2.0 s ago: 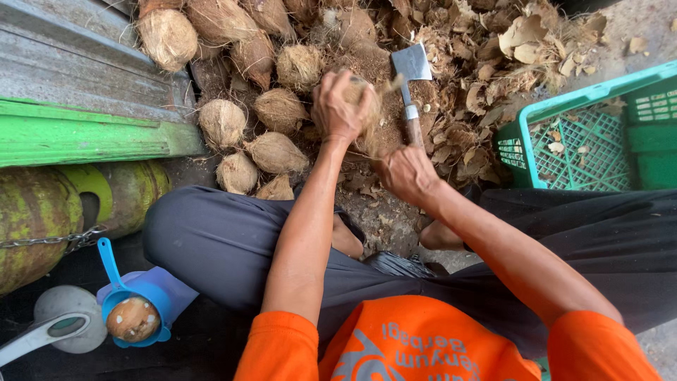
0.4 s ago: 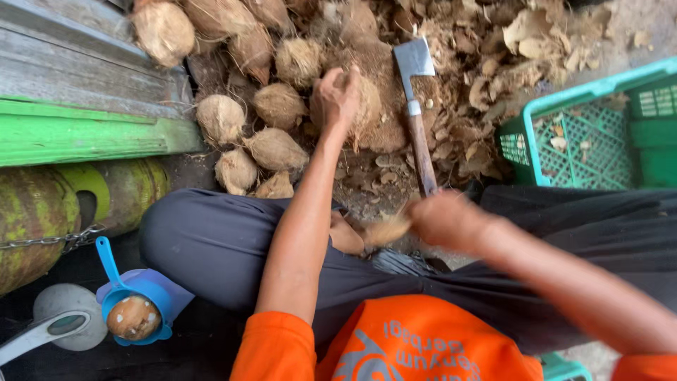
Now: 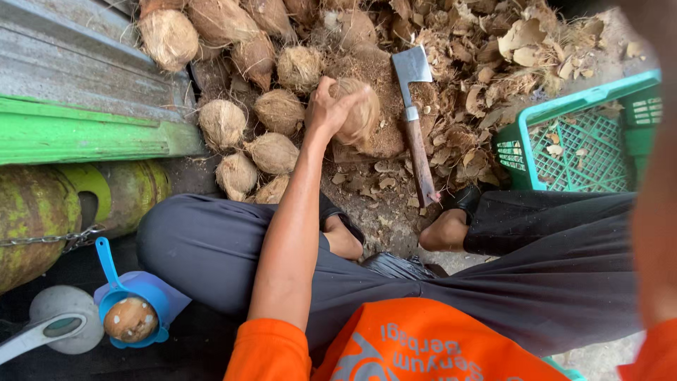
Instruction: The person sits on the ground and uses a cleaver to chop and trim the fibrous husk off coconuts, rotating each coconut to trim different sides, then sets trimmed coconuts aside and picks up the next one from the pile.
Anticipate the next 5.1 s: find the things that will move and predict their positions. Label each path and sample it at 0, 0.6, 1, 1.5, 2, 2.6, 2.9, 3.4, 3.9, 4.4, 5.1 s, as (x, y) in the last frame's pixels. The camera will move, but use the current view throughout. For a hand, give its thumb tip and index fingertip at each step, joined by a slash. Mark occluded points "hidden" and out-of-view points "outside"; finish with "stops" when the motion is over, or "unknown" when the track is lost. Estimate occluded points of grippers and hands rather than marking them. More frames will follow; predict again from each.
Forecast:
cleaver with wooden handle: (411, 112) (411, 112) (414, 111) (438, 92) (405, 134) (421, 127) (402, 139) (395, 140) (410, 136) (395, 141) (393, 148)
left hand: (362, 90)/(333, 82) (332, 81)/(328, 96) (341, 80)/(335, 90) (339, 81)/(337, 92) (344, 77)/(337, 88) (346, 79)/(340, 92) (345, 79)/(339, 92) (340, 83)/(337, 94) (345, 82)/(341, 98) (346, 81)/(343, 98) (328, 84)/(321, 100)

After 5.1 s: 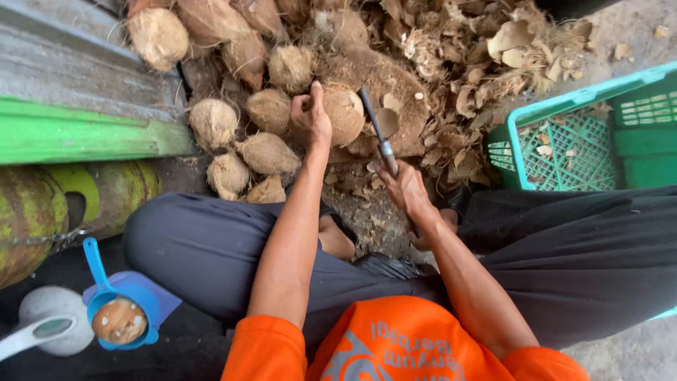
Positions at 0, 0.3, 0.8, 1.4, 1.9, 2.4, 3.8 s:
brown coconut: (335, 114) (333, 113) (343, 110) (345, 105) (346, 103) (350, 107) (342, 113)
cleaver with wooden handle: (385, 148) (428, 133) (403, 137) (417, 120) (428, 112) (394, 132) (406, 136)
left hand: (319, 85)/(313, 100) (339, 91)/(315, 98) (334, 74)/(333, 93) (333, 71)/(337, 91) (332, 71)/(339, 94) (335, 77)/(342, 96) (323, 85)/(333, 98)
right hand: (378, 168)/(386, 179) (426, 157)/(431, 156) (393, 158)/(403, 164) (401, 144)/(408, 159) (402, 138)/(410, 156) (391, 149)/(389, 156) (387, 149)/(393, 168)

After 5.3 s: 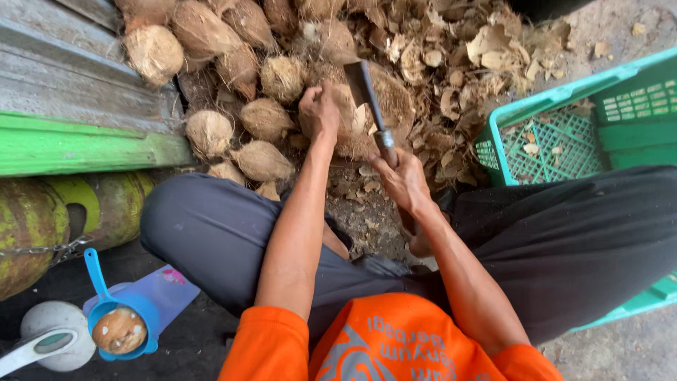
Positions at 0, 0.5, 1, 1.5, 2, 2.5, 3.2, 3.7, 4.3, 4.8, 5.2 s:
cleaver with wooden handle: (384, 138) (401, 131) (387, 135) (406, 132) (384, 141) (380, 141) (392, 141) (384, 142) (392, 131) (412, 135) (394, 144)
left hand: (326, 81)/(329, 97) (329, 83)/(332, 97) (336, 82)/(335, 97) (333, 83)/(332, 102) (346, 93)/(319, 99) (321, 91)/(322, 97) (321, 88)/(324, 98) (322, 91)/(323, 101) (324, 89)/(330, 97) (327, 91)/(330, 100) (330, 93)/(327, 99)
right hand: (377, 154)/(387, 170) (379, 147)/(384, 163) (384, 147)/(381, 153) (386, 144)/(387, 154) (376, 157)/(383, 163) (375, 152)/(380, 162) (372, 147)/(382, 164) (373, 153)/(383, 167) (377, 152)/(387, 170) (383, 146)/(389, 163) (378, 156)/(382, 167)

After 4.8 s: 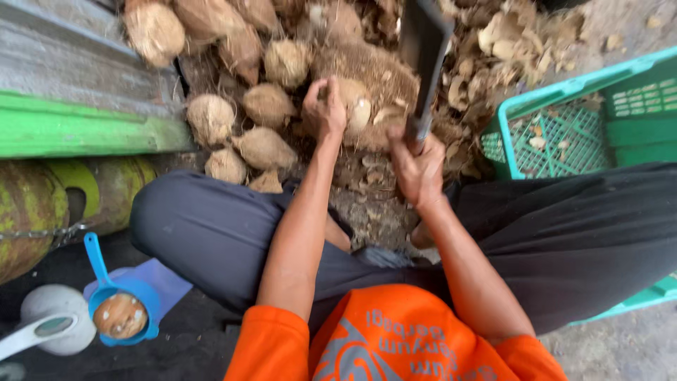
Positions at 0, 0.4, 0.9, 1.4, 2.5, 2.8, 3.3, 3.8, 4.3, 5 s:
cleaver with wooden handle: (418, 125) (399, 134) (394, 134) (384, 136) (406, 131) (405, 128) (393, 131) (416, 105) (401, 133) (398, 123)
right hand: (388, 136)/(393, 153) (382, 146)/(386, 157) (382, 144)/(383, 153) (372, 152)/(386, 166) (387, 138)/(396, 161) (382, 141)/(388, 157) (383, 154)/(389, 164) (398, 137)/(402, 145) (382, 146)/(385, 162) (379, 145)/(393, 163)

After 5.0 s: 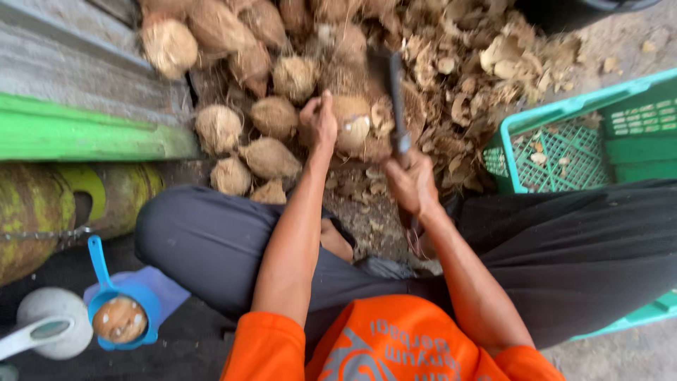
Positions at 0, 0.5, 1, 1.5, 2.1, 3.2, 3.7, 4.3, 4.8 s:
cleaver with wooden handle: (401, 141) (416, 138) (382, 149) (385, 151) (420, 134) (403, 141) (394, 148) (392, 147) (406, 145)
left hand: (325, 90)/(331, 105) (324, 95)/(331, 109) (324, 96)/(331, 110) (330, 92)/(324, 105) (338, 89)/(336, 107) (338, 89)/(339, 104) (338, 88)/(339, 103) (327, 94)/(328, 105) (340, 89)/(339, 97)
right hand: (382, 161)/(396, 179) (386, 153)/(392, 175) (379, 159)/(384, 177) (374, 167)/(381, 178) (397, 149)/(400, 154) (383, 153)/(393, 170) (383, 155)/(391, 168) (382, 161)/(388, 170) (388, 154)/(392, 165)

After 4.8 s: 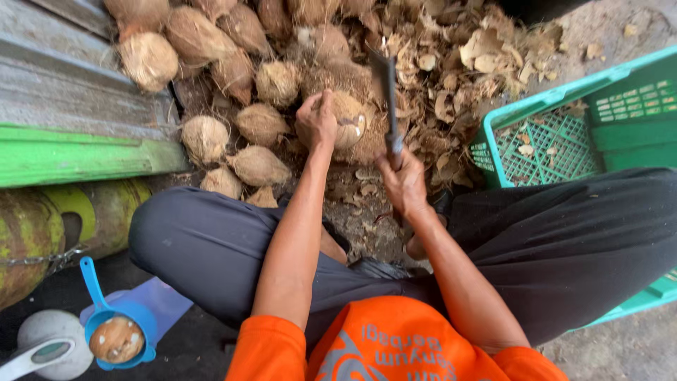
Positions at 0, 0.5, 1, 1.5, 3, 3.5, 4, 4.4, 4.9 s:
cleaver with wooden handle: (394, 142) (378, 144) (379, 139) (381, 143) (383, 140) (386, 136) (378, 148) (421, 113) (399, 119)
left hand: (326, 89)/(326, 97) (322, 87)/(326, 99) (321, 93)/(322, 101) (318, 91)/(321, 100) (321, 95)/(323, 103) (323, 100)/(308, 101) (328, 103)/(296, 111) (323, 97)/(304, 88) (317, 83)/(317, 92)
right hand: (376, 153)/(382, 163) (371, 159)/(375, 172) (368, 158)/(377, 169) (371, 158)/(375, 163) (370, 161)/(380, 171) (374, 152)/(380, 167) (376, 168)/(384, 166) (403, 133)/(412, 137) (386, 143)/(396, 155)

